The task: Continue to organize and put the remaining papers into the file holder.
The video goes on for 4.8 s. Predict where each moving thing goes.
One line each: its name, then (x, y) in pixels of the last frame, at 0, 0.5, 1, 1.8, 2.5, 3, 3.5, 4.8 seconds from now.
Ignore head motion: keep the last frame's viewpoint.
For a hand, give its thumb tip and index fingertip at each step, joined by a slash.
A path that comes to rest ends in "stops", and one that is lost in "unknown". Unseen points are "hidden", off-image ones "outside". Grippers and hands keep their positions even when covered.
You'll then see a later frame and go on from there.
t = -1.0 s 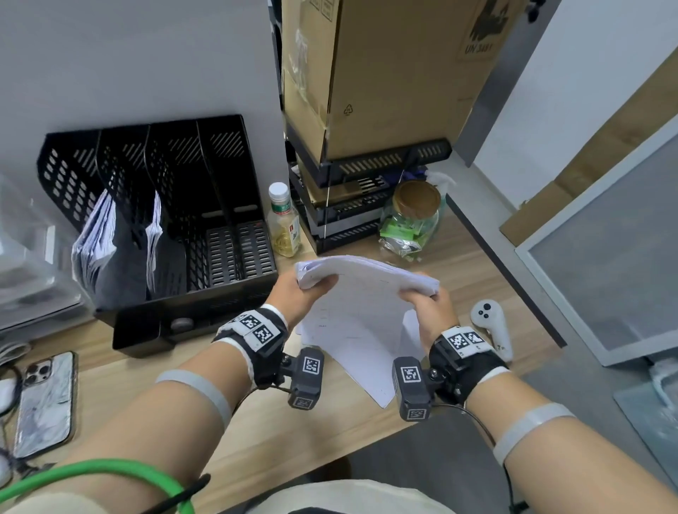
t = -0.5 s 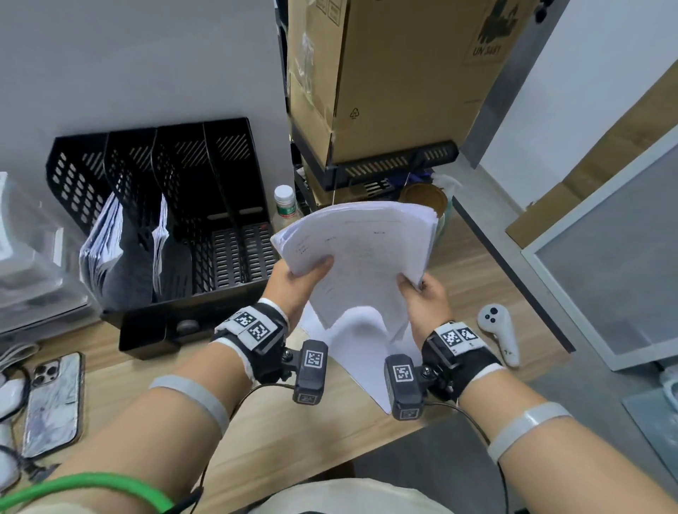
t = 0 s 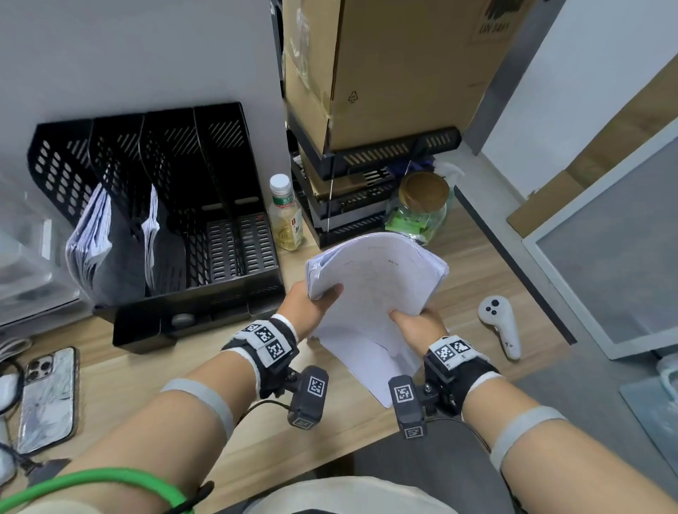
thick stack of white papers: (375, 286) (316, 223) (287, 201) (151, 154) (172, 163) (179, 205) (195, 220) (195, 220)
thin stack of white papers: (369, 364) (369, 364) (369, 364) (369, 364) (369, 364) (369, 364) (369, 364) (388, 331)
left hand: (346, 282)/(346, 279) (297, 237)/(310, 242) (243, 233)/(245, 226) (147, 138)/(120, 104) (127, 177)/(118, 192) (153, 197)/(139, 174) (314, 340)/(312, 324) (349, 365)/(354, 328)
right hand: (394, 310)/(393, 306) (305, 332)/(335, 252) (290, 257)/(287, 236) (175, 235)/(145, 189) (190, 243)/(203, 239) (238, 265)/(225, 263) (359, 395)/(382, 345) (398, 362)/(390, 365)

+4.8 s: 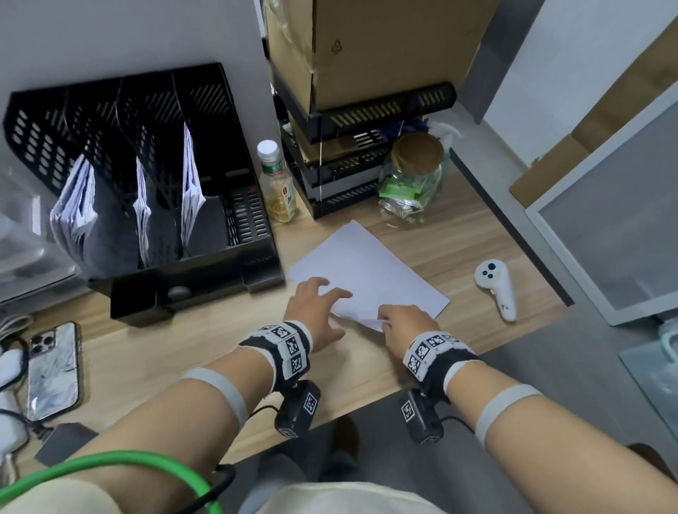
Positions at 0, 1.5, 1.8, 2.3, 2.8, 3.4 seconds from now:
thin stack of white papers: (367, 276) (256, 200) (249, 168) (180, 116) (186, 115) (197, 140)
left hand: (344, 330)/(348, 294) (246, 191)/(248, 171) (232, 194)/(238, 187) (179, 82)/(184, 99) (167, 123)/(160, 136) (205, 173)/(194, 167)
right hand: (392, 325)/(385, 328) (281, 259)/(269, 218) (294, 205)/(275, 187) (230, 188)/(217, 160) (224, 204)/(231, 194) (233, 213)/(242, 202)

